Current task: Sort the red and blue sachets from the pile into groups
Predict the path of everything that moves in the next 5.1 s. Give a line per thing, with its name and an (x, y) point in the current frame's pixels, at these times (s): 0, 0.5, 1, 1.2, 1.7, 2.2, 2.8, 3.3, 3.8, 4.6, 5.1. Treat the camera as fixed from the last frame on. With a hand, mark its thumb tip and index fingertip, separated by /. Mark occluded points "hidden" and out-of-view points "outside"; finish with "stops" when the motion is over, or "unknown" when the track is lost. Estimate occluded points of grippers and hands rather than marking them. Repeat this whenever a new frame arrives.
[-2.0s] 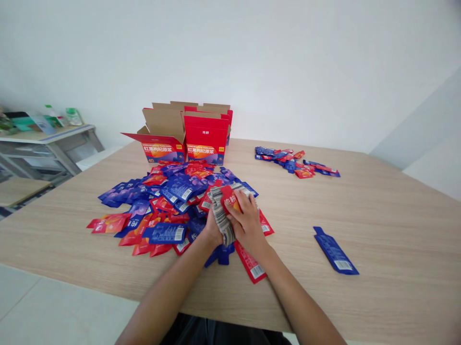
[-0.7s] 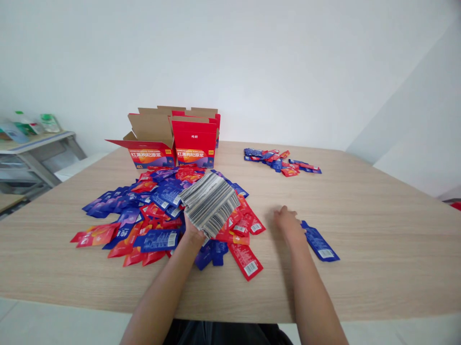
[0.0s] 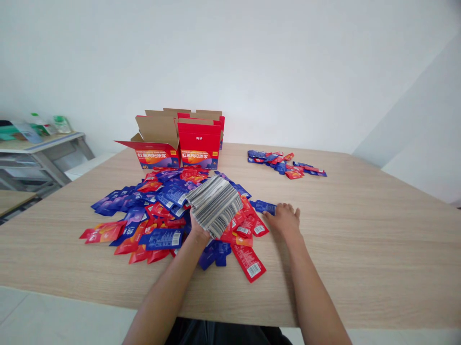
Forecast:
striped grey cloth: (215, 205) (223, 210) (224, 223) (223, 223) (212, 202) (231, 209) (222, 204) (233, 210) (225, 225) (230, 206) (224, 205)
blue sachet: (267, 208) (270, 199) (235, 205) (232, 204) (220, 207) (225, 212) (214, 219) (221, 213) (234, 199) (219, 212) (206, 217)
left hand: (203, 197)/(216, 191) (211, 200)/(223, 198) (224, 205)/(237, 204) (224, 206)/(237, 206) (204, 199)/(216, 194) (221, 207)/(226, 210) (209, 204)/(216, 207) (221, 204)/(227, 214) (225, 207)/(234, 213) (219, 207)/(225, 204) unknown
right hand: (267, 212)/(274, 207) (272, 195)/(270, 200) (233, 209)/(233, 198) (230, 213)/(228, 199) (227, 222)/(216, 210) (221, 229)/(218, 206) (213, 244)/(214, 212) (226, 224)/(219, 210) (227, 216)/(226, 199) (215, 246)/(221, 208) (214, 239)/(211, 214)

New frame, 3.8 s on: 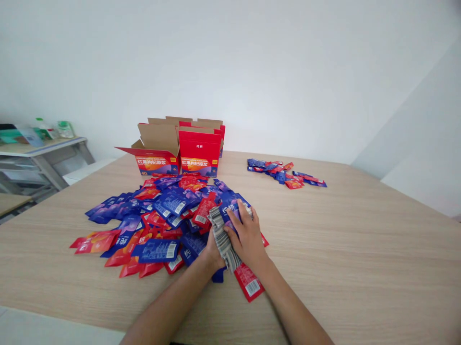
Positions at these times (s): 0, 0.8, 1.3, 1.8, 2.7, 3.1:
striped grey cloth: (223, 237) (229, 217) (223, 215) (216, 214) (211, 210) hidden
blue sachet: (233, 213) (219, 226) (207, 231) (219, 227) (214, 234) (215, 227)
left hand: (224, 218)/(233, 224) (218, 218)/(224, 215) unknown
right hand: (226, 228)/(226, 209) (213, 260)/(220, 219) (211, 253)/(209, 226) (225, 239)/(221, 221) (211, 251)/(212, 226) (219, 246)/(214, 230)

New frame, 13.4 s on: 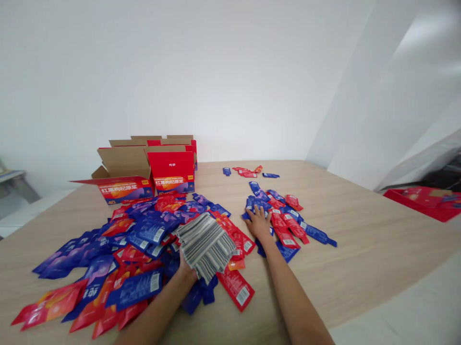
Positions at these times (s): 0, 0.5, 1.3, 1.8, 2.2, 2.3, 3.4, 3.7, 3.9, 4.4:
striped grey cloth: (205, 245) (209, 244) (215, 239) (204, 241) (199, 243) (198, 243) (184, 230) (197, 229) (218, 239) (188, 226)
blue sachet: (249, 217) (253, 218) (237, 216) (210, 218) (204, 223) (202, 223) (192, 231) (195, 226) (194, 233) (191, 249)
left hand: (195, 236)/(206, 238) (199, 233)/(212, 231) (205, 225)/(216, 222) (202, 224)/(210, 220) (195, 227)/(200, 222) (193, 226)/(197, 223) (176, 224)/(183, 214) (188, 227)/(195, 224) (203, 229)/(211, 227) (173, 223)/(182, 222)
right hand: (245, 219)/(247, 209) (253, 216)/(249, 212) (237, 201)/(239, 192) (210, 224)/(206, 211) (205, 234)/(196, 222) (205, 235)/(194, 224) (200, 247)/(190, 236) (195, 257)/(191, 229) (196, 262)/(195, 224) (196, 265)/(180, 248)

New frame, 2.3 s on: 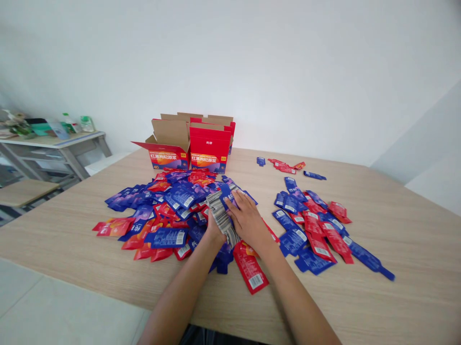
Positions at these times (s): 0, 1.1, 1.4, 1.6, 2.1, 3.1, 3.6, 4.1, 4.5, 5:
striped grey cloth: (222, 217) (211, 202) (223, 204) (242, 220) (215, 199) (226, 217) (225, 208) (225, 201) (207, 195) (191, 197)
blue sachet: (229, 200) (219, 204) (223, 201) (221, 207) (216, 219) (230, 205) (219, 212) (211, 212) (209, 213) (237, 200)
left hand: (219, 200)/(224, 198) (205, 195)/(213, 187) (215, 200)/(222, 199) (229, 206)/(237, 206) (202, 193)/(211, 194) (222, 204)/(231, 199) unknown
right hand: (230, 212)/(222, 199) (224, 221)/(216, 208) (218, 227)/(218, 202) (218, 232)/(223, 198) (218, 234)/(206, 214) (224, 223)/(225, 199) (217, 232)/(218, 203) (218, 228)/(212, 208) (210, 235)/(206, 212) (239, 205)/(235, 197)

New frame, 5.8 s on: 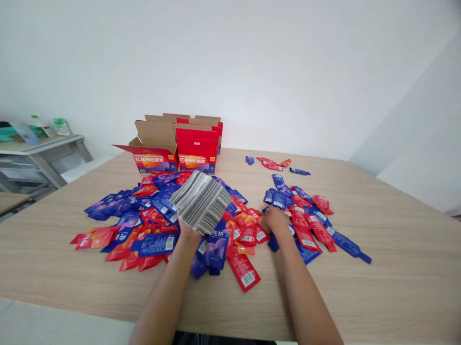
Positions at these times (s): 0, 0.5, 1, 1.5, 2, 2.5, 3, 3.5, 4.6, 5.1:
striped grey cloth: (201, 202) (213, 206) (207, 209) (209, 204) (206, 199) (225, 224) (203, 202) (219, 203) (207, 211) (202, 203)
blue sachet: (270, 212) (271, 197) (213, 210) (213, 210) (204, 212) (224, 196) (203, 213) (205, 207) (218, 206) (208, 208)
left hand: (183, 196)/(194, 188) (199, 198)/(210, 192) (203, 198)/(213, 193) (203, 203)/(211, 199) (194, 199)/(200, 198) (224, 206)/(234, 203) (191, 194)/(200, 189) (207, 202)/(210, 209) (205, 201)/(211, 201) (194, 197)/(202, 191)
right hand: (268, 213)/(267, 209) (274, 203)/(271, 195) (219, 223)/(209, 214) (214, 218)/(217, 196) (204, 229)/(199, 209) (224, 211)/(217, 195) (204, 246)/(199, 217) (212, 227)/(208, 204) (227, 214)/(213, 204) (219, 226)/(205, 218)

